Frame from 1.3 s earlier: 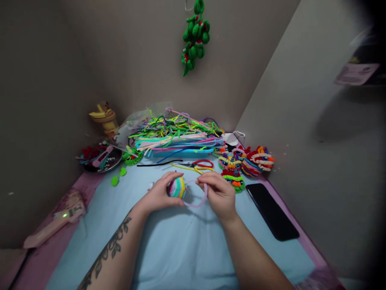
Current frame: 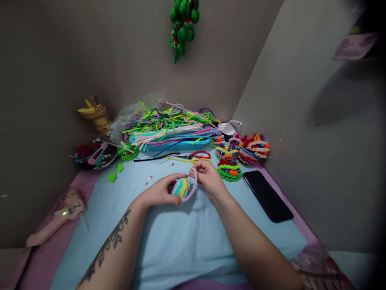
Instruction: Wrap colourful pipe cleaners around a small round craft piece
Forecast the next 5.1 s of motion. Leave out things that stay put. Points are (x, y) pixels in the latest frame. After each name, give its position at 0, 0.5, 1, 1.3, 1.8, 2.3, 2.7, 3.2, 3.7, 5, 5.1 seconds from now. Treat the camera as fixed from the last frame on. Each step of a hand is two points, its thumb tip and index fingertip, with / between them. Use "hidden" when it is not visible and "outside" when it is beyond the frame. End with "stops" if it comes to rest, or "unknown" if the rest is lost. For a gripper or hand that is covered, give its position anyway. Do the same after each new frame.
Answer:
striped round pipe cleaner craft piece: (182, 188) (177, 179) (170, 170) (164, 166) (177, 176) (177, 177) (166, 168) (174, 174) (177, 179) (181, 184) (180, 181)
lilac pipe cleaner: (195, 184) (193, 181) (176, 171) (173, 182) (196, 193) (193, 184) (184, 195) (195, 203) (200, 213) (191, 169) (191, 165)
left hand: (181, 204)/(188, 177) (180, 187)/(181, 167) (173, 172)/(172, 160) (167, 167)/(166, 158) (183, 181)/(182, 167) (184, 182)/(181, 166) (172, 168)/(169, 160) (182, 181)/(176, 161) (188, 188)/(184, 164) (190, 196)/(190, 174) (188, 192)/(186, 169)
right hand: (188, 171)/(194, 170) (185, 178)/(185, 170) (180, 185)/(174, 187) (182, 198)/(182, 202) (184, 178)/(184, 168) (187, 175)/(183, 172) (174, 197)/(171, 198) (185, 174)/(185, 169) (183, 177)/(187, 170) (190, 168)/(190, 169) (190, 167)/(190, 165)

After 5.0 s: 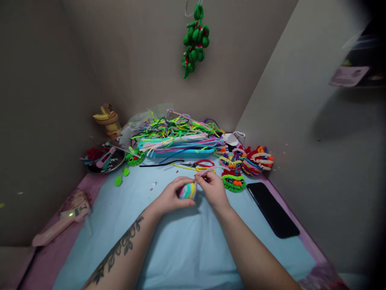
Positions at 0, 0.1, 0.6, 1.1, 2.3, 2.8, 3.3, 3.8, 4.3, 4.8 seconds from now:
striped round pipe cleaner craft piece: (187, 191) (186, 188) (181, 185) (178, 184) (182, 183) (182, 183) (184, 186) (186, 191) (189, 192) (189, 195)
lilac pipe cleaner: (197, 176) (197, 173) (190, 162) (175, 169) (193, 164) (189, 163) (201, 171) (207, 185) (204, 184) (202, 190)
left hand: (196, 204)/(196, 181) (194, 200)/(192, 177) (181, 176)/(184, 172) (172, 170)/(183, 175) (193, 192)/(185, 172) (191, 192)/(186, 169) (191, 195)/(189, 176) (193, 204)/(193, 177) (194, 207)/(197, 180) (195, 211)/(198, 182)
right hand: (196, 176)/(196, 176) (196, 174)/(196, 173) (186, 183)/(187, 185) (184, 186)/(183, 184) (189, 180)/(190, 182) (186, 184)/(189, 189) (211, 171)/(212, 160) (202, 175)/(202, 172) (197, 177)/(201, 176) (194, 187)/(199, 182)

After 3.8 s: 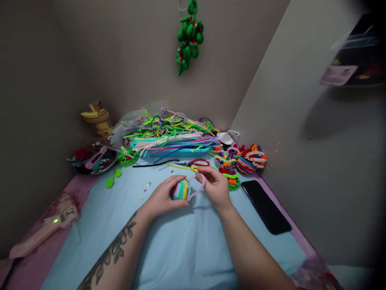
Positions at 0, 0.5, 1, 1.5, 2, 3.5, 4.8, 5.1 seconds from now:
lilac pipe cleaner: (202, 184) (199, 183) (196, 190) (197, 189) (198, 184) (193, 176) (197, 185) (198, 180)
left hand: (187, 204)/(188, 177) (189, 207)/(191, 179) (190, 212)/(193, 182) (189, 212)/(192, 183) (189, 213)/(192, 183) (185, 194)/(185, 174) (184, 203)/(188, 180) (183, 198)/(186, 176)
right hand: (197, 175)/(197, 171) (192, 177)/(196, 175) (189, 187)/(194, 182) (191, 185)/(193, 181) (193, 179)/(198, 178) (191, 177)/(192, 176) (193, 181)/(193, 180) (197, 179)/(198, 170)

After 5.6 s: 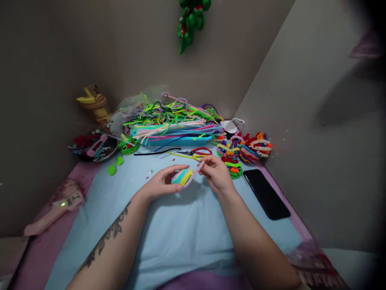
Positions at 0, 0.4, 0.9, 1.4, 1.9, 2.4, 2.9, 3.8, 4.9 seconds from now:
striped round pipe cleaner craft piece: (183, 178) (185, 180) (184, 177) (184, 177) (181, 171) (182, 174) (180, 172) (178, 172) (177, 170)
lilac pipe cleaner: (197, 170) (199, 168) (199, 166) (196, 168) (191, 167) (188, 173) (187, 169) (186, 174) (189, 173)
left hand: (183, 189)/(189, 168) (184, 188)/(191, 170) (184, 187)/(189, 167) (185, 185)/(189, 168) (184, 180)/(182, 157) (187, 184)/(185, 161) (186, 178)/(182, 162) (183, 177)/(181, 162) (183, 175)/(180, 161)
right hand: (199, 164)/(202, 161) (199, 162)/(201, 162) (198, 162)/(201, 162) (194, 166)/(198, 168) (188, 168)/(185, 160) (187, 170)/(184, 158) (185, 175)/(185, 173) (187, 174)/(185, 176) (193, 166)/(191, 169)

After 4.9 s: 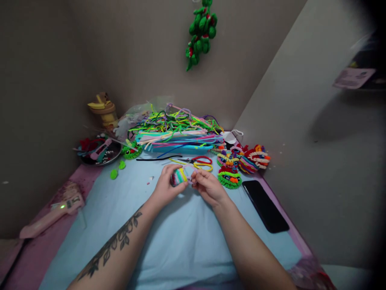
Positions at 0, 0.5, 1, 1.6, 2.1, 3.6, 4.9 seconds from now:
striped round pipe cleaner craft piece: (179, 177) (178, 174) (178, 173) (182, 178) (185, 179) (186, 181) (190, 189)
lilac pipe cleaner: (191, 180) (188, 165) (188, 172) (194, 190) (199, 193) (195, 180) (204, 170)
left hand: (185, 182)/(182, 168) (185, 180)/(180, 166) (185, 178)/(181, 166) (187, 184)/(185, 168) (189, 187)/(188, 170) (188, 186)/(192, 174) (192, 197)/(197, 177)
right hand: (196, 173)/(193, 176) (192, 178)/(192, 171) (194, 177)/(193, 181) (207, 191)/(202, 193) (190, 183)/(192, 173) (194, 175)/(190, 174) (209, 162)/(208, 164)

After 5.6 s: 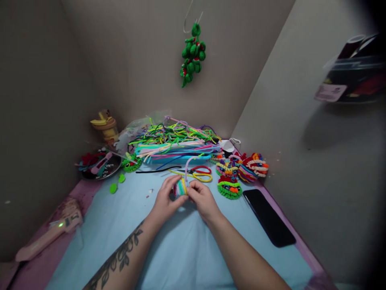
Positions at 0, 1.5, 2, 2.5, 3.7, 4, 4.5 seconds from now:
striped round pipe cleaner craft piece: (180, 188) (184, 192) (184, 198) (183, 196) (178, 188) stops
lilac pipe cleaner: (187, 164) (197, 172) (190, 175) (189, 182) (184, 170) (186, 170) (181, 178)
left hand: (186, 195)/(183, 177) (189, 202)/(187, 179) (190, 206)/(191, 182) (187, 206)/(186, 177) (187, 195)/(180, 175) (187, 198)/(178, 172) (188, 198)/(175, 171)

